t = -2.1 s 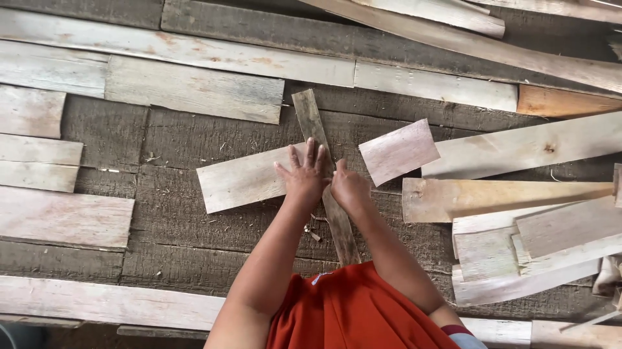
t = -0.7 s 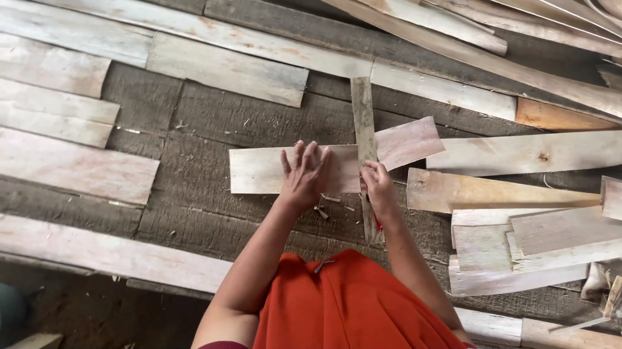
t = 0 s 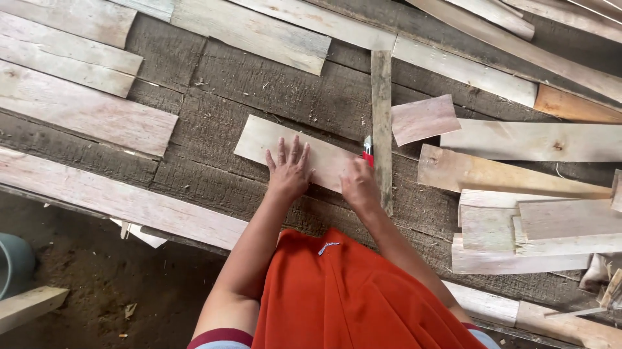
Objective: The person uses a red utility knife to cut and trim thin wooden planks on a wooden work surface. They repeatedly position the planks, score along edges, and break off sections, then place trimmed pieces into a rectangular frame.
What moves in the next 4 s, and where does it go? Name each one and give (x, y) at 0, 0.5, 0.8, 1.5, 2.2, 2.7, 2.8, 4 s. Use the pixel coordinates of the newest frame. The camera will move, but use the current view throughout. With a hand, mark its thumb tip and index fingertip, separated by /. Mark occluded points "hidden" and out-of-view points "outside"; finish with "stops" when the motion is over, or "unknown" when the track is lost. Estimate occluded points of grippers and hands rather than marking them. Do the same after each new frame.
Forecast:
pale rectangular veneer plank: (296, 155) (298, 153) (298, 153) (299, 153) (288, 143) (222, 91) (215, 78) (184, 49)
red utility knife: (368, 157) (368, 171) (368, 157) (345, 168) (359, 174) (296, 136) (280, 122) (249, 82)
left hand: (313, 171)/(307, 146) (315, 172)/(308, 147) (279, 148)/(272, 128) (256, 141)/(240, 129) (226, 129)/(221, 124) (179, 97)/(145, 90) (170, 88)/(133, 81) (176, 63)/(158, 43)
right hand: (341, 178)/(347, 164) (327, 185)/(326, 162) (361, 180)/(364, 155) (339, 179)/(347, 163) (344, 163)/(353, 156) (282, 119)/(295, 110) (266, 106)/(281, 98) (239, 72)/(250, 64)

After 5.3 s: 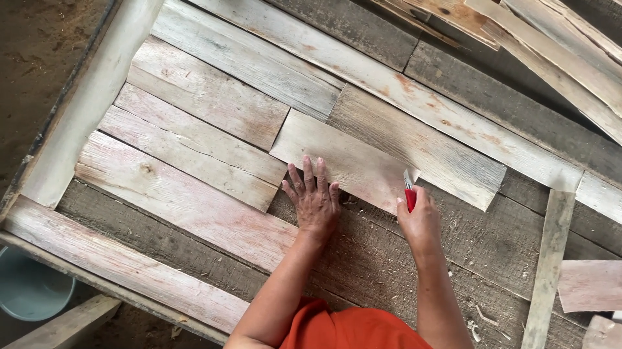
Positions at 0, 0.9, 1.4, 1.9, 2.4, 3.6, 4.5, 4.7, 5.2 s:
left hand: (336, 184)/(320, 160) (353, 156)/(346, 131) stops
right hand: (399, 204)/(410, 192) (396, 197)/(417, 182) (394, 199)/(415, 186) (393, 201)/(414, 188) (393, 201)/(415, 188) (401, 194)/(424, 178) (393, 195)/(418, 173) (393, 196)/(420, 173) (383, 212)/(414, 178)

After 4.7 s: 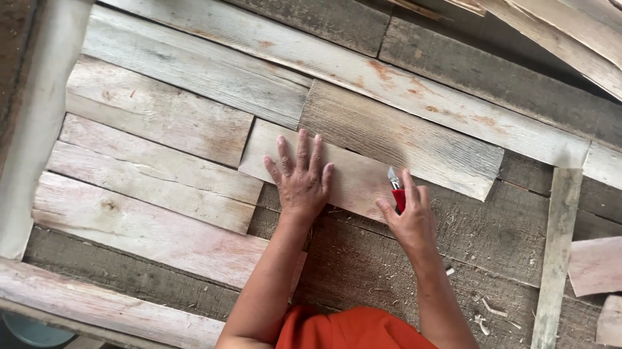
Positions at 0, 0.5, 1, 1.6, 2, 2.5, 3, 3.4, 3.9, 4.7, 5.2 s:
red utility knife: (398, 197) (398, 202) (393, 201) (392, 200) (392, 202) (391, 201) (391, 202) (394, 200) (409, 202) (316, 159) (319, 165)
left hand: (332, 165)/(319, 138) (332, 165)/(321, 136) (332, 164)/(321, 136) (332, 163)/(322, 135) (332, 163)/(321, 135) (331, 163)/(322, 135) (327, 162)/(317, 136) (328, 162)/(316, 134) (321, 168)/(314, 140) (302, 187)/(297, 142) (306, 181)/(299, 142)
right hand: (380, 200)/(407, 171) (370, 219)/(401, 177) (370, 219)/(402, 176) (368, 218)/(401, 175) (367, 223)/(401, 176) (368, 223)/(401, 176) (366, 223)/(401, 177) (369, 218)/(402, 178) (395, 204)/(410, 182) (320, 168)/(324, 155) (304, 172)/(327, 170)

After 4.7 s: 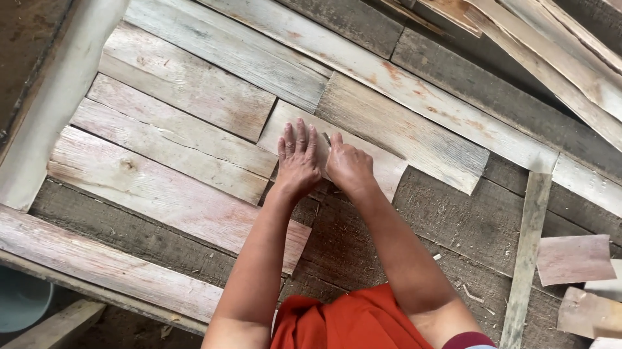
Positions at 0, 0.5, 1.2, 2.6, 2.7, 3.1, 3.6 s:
red utility knife: (329, 143) (332, 149) (365, 182) (409, 201) (406, 191) (376, 170) (326, 142)
left hand: (314, 167)/(314, 126) (319, 162)/(315, 127) (342, 168)/(327, 130) (336, 159)/(328, 131) (335, 157)/(328, 130) (321, 155)/(311, 127) (319, 159)/(309, 127)
right hand: (333, 151)/(336, 141) (319, 153)/(337, 156) (367, 189)/(368, 190) (395, 201)/(406, 189) (395, 193)/(408, 177) (374, 174)/(375, 169) (326, 149)/(332, 149)

